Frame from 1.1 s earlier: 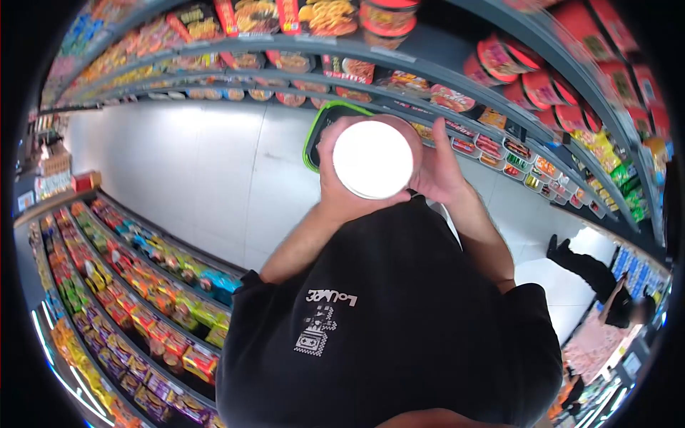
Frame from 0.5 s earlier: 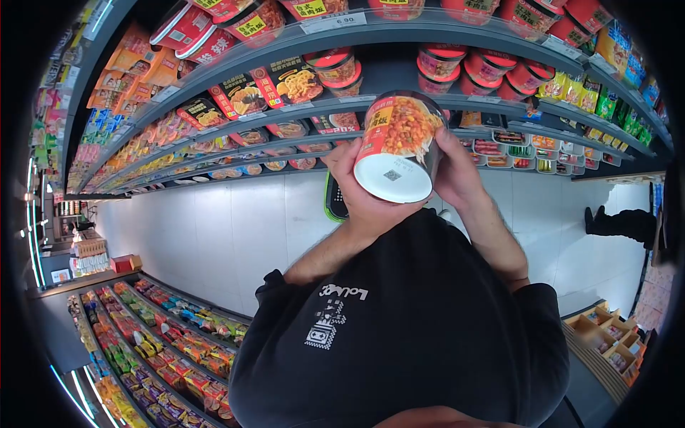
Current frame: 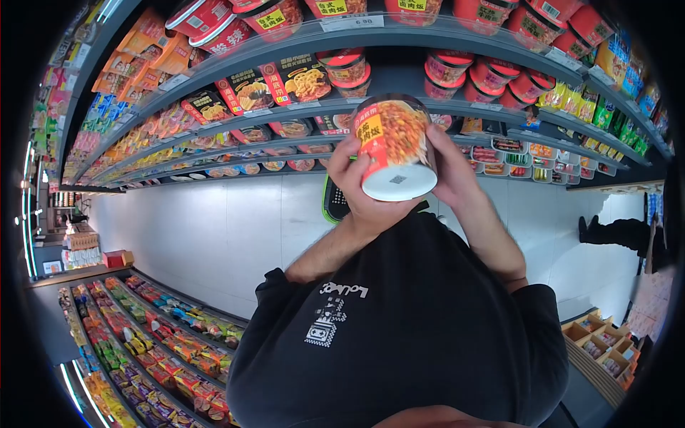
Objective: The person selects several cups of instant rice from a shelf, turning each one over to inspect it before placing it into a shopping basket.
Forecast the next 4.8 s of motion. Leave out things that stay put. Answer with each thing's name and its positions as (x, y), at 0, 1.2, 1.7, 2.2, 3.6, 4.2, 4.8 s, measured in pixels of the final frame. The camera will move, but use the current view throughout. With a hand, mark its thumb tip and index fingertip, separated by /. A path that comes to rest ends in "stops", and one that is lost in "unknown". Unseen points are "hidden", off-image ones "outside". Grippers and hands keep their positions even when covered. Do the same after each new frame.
red instant rice cup: (393, 147) (390, 73) stops
red instant rice cup: hidden (389, 203) (389, 203) (389, 203) (361, 196) (375, 185) (416, 161)
left hand: (431, 185)/(363, 156) (350, 222)/(320, 198) (357, 223)/(328, 199) (372, 252)/(359, 241) (362, 247)/(350, 241) (383, 212)/(346, 157) (441, 192)/(408, 161)
right hand: (428, 126)/(401, 118) (391, 89)/(398, 68) (399, 104)/(400, 81) (410, 217)/(409, 203) (367, 188)/(361, 192) (386, 152)/(358, 165) (441, 133)/(416, 149)

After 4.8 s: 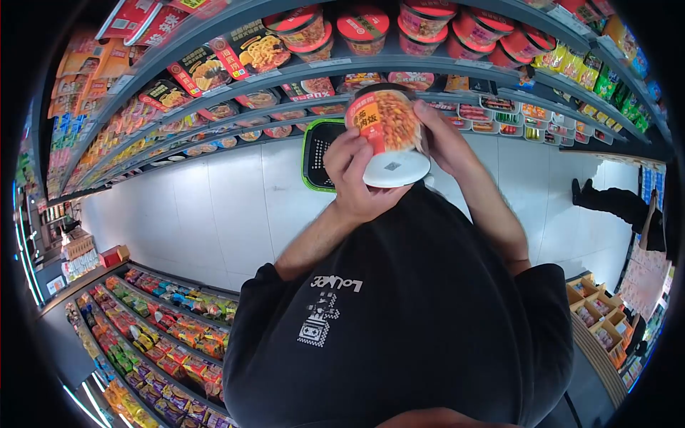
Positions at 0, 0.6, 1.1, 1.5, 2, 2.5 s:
red instant rice cup: (387, 134) (364, 127) (364, 40) (358, 16) stops
left hand: (418, 171)/(370, 141) (371, 156)/(372, 168) (334, 169)/(301, 157) (322, 220)/(299, 214) (332, 249)/(333, 252) (205, 146)/(183, 131)
right hand: (417, 99)/(388, 118) (374, 127)/(372, 75) (349, 74)/(397, 24) (349, 29)/outside (354, 80)/(396, 41) (279, 117)/(266, 96)

